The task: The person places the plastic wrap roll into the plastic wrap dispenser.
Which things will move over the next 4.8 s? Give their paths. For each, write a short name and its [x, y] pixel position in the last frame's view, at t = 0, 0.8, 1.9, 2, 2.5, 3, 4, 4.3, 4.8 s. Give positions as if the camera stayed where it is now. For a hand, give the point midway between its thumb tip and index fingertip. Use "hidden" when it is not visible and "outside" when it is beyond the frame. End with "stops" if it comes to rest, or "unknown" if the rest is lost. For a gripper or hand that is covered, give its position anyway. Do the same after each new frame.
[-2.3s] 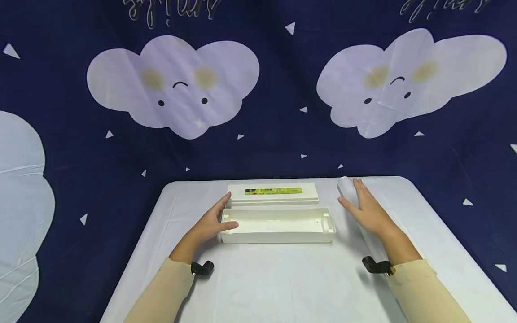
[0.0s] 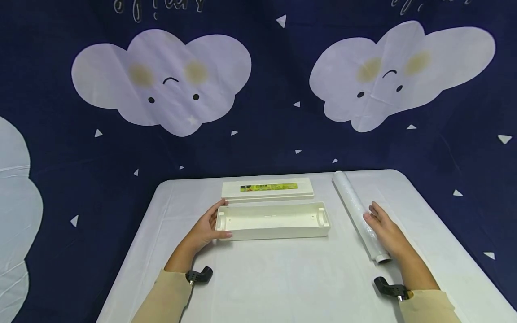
plastic wrap roll: [359, 214] [358, 214] [359, 215] [359, 215] [360, 215] [360, 215] [357, 202] [356, 198] [347, 192]
right hand: [371, 209] [364, 219] [363, 220] [363, 220] [364, 221] [364, 220] [362, 207] [362, 203] [355, 196]

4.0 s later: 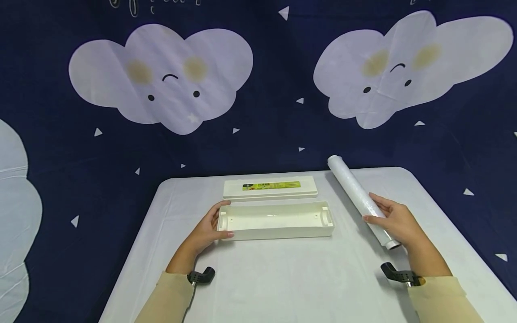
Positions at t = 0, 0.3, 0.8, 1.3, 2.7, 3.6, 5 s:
plastic wrap roll: [363, 202] [361, 197] [352, 191] [337, 185] [311, 188] [295, 201] [282, 214]
right hand: [368, 206] [367, 202] [360, 195] [347, 191] [325, 192] [309, 202] [295, 214]

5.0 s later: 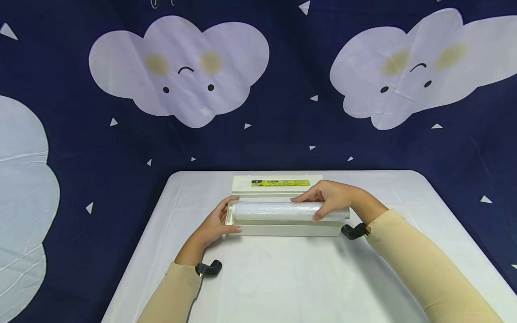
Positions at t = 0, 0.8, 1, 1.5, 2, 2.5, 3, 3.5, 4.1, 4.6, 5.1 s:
right hand: [305, 212] [299, 215] [298, 215] [299, 216] [299, 216] [299, 217] [298, 217] [299, 217] [306, 203] [326, 194] [333, 204]

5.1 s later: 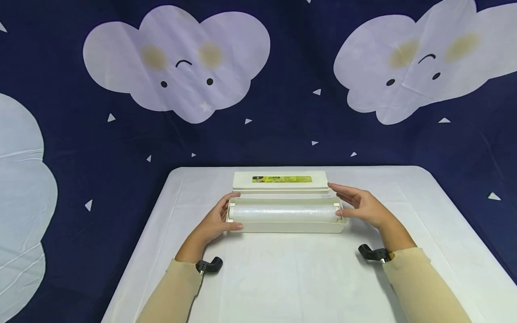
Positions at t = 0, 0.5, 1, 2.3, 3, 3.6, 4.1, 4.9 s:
left hand: [241, 210] [241, 210] [241, 210] [229, 190] [241, 175] [244, 180] stops
right hand: [335, 201] [335, 210] [334, 209] [334, 210] [334, 210] [334, 210] [334, 210] [343, 192]

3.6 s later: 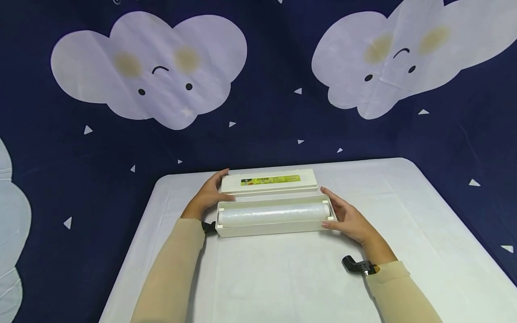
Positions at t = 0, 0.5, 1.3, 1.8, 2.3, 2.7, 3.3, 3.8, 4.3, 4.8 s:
right hand: [323, 207] [323, 207] [331, 189] [317, 173] [311, 176] [310, 178] [310, 179] [314, 177] [314, 175] [318, 176]

